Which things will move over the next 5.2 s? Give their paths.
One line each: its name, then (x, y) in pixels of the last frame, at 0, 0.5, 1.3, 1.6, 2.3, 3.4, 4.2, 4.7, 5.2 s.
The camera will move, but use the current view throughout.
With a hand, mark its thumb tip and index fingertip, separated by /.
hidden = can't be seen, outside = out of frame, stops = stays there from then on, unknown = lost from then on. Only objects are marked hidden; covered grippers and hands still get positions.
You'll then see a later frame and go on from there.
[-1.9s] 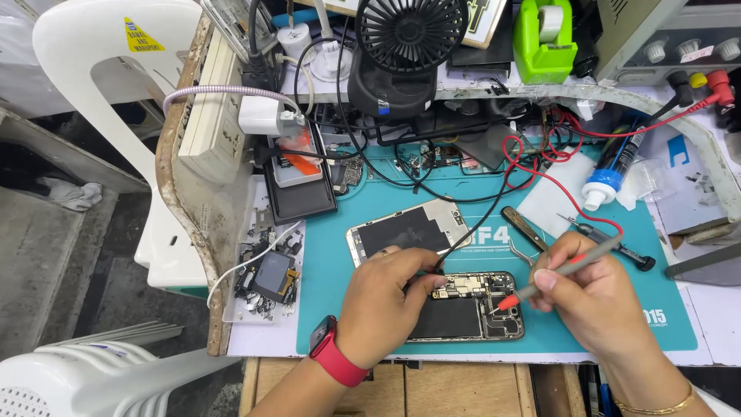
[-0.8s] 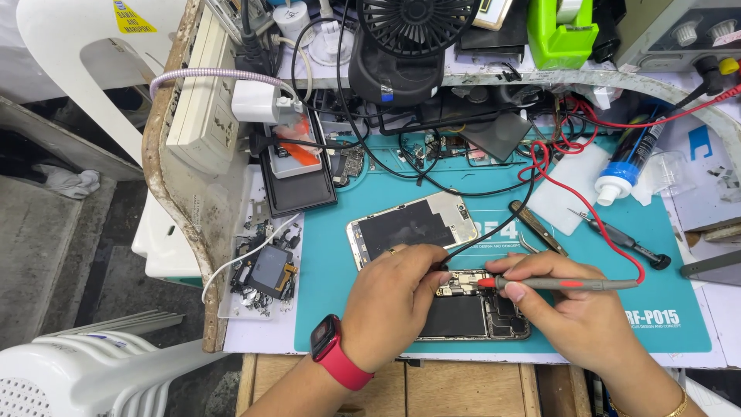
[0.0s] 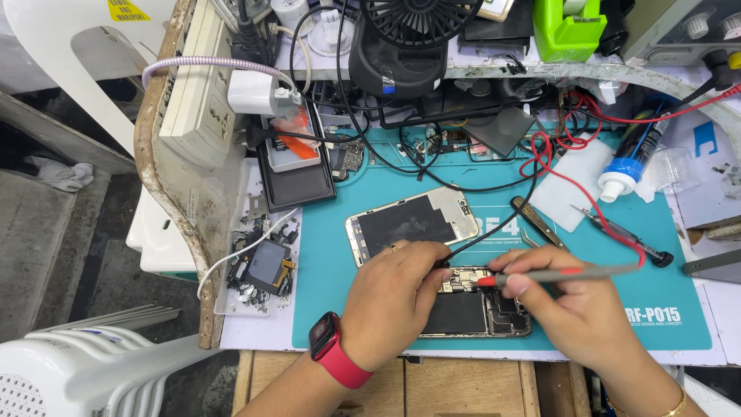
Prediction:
red and gray multimeter probe: (551, 276) (534, 258) (536, 264) (536, 264) (537, 265) (540, 263) stops
right hand: (514, 280)/(508, 275) (496, 263)/(491, 267) (497, 269)/(492, 271) (497, 269)/(494, 271) stops

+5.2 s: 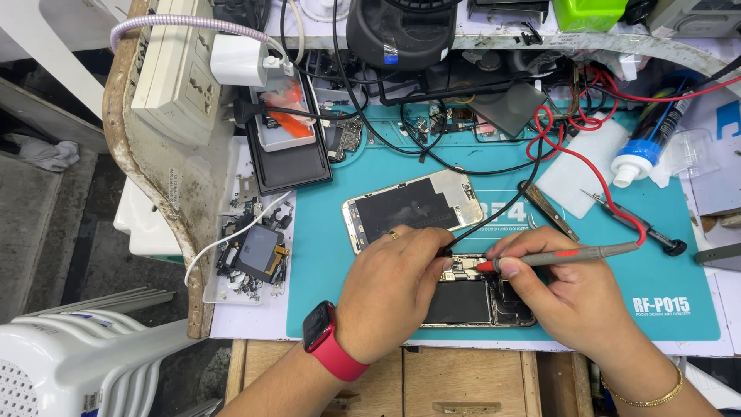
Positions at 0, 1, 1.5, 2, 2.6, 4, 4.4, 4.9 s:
red and gray multimeter probe: (551, 257) (552, 256) (555, 255) (554, 254) (566, 249) (541, 270) stops
right hand: (504, 262)/(503, 263) (508, 259)/(505, 262) (508, 259)/(508, 262) (510, 258)/(507, 261) (525, 254)/(517, 251) (496, 275)/(487, 268) stops

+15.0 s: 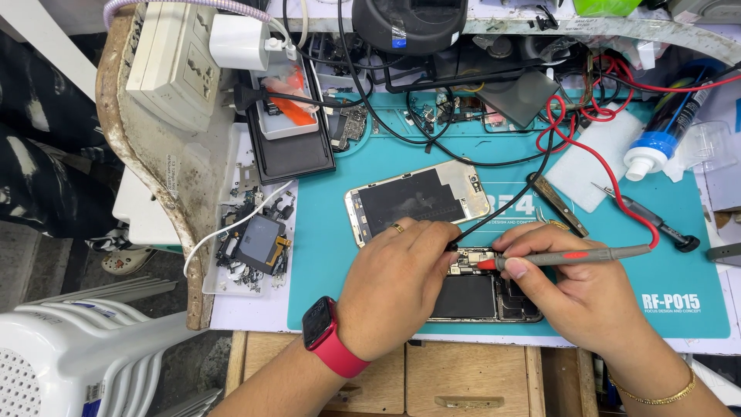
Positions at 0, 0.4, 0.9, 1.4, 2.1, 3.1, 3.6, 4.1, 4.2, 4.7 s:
red and gray multimeter probe: (559, 258) (561, 257) (557, 262) (557, 262) (556, 260) (578, 242) (565, 241) (558, 241) stops
right hand: (511, 262)/(506, 259) (513, 261)/(509, 259) (509, 263)/(500, 260) (507, 264)/(501, 258) (506, 262)/(501, 255) (532, 243)/(528, 236) (521, 249)/(518, 240) (515, 250)/(492, 246) stops

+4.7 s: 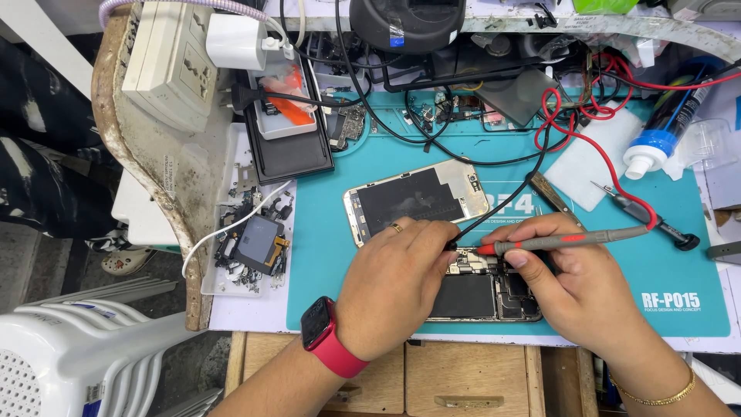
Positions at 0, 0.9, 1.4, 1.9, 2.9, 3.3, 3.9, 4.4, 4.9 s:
red and gray multimeter probe: (557, 241) (560, 240) (560, 240) (561, 239) (562, 239) (563, 238) (565, 238) (567, 238) (582, 231)
right hand: (514, 250)/(497, 247) (515, 250)/(505, 246) (516, 250)/(513, 244) (515, 250)/(516, 244) (516, 248)/(518, 243) (517, 247)/(517, 242) (518, 248)/(520, 242) (518, 248)/(522, 241) (532, 239)/(535, 232)

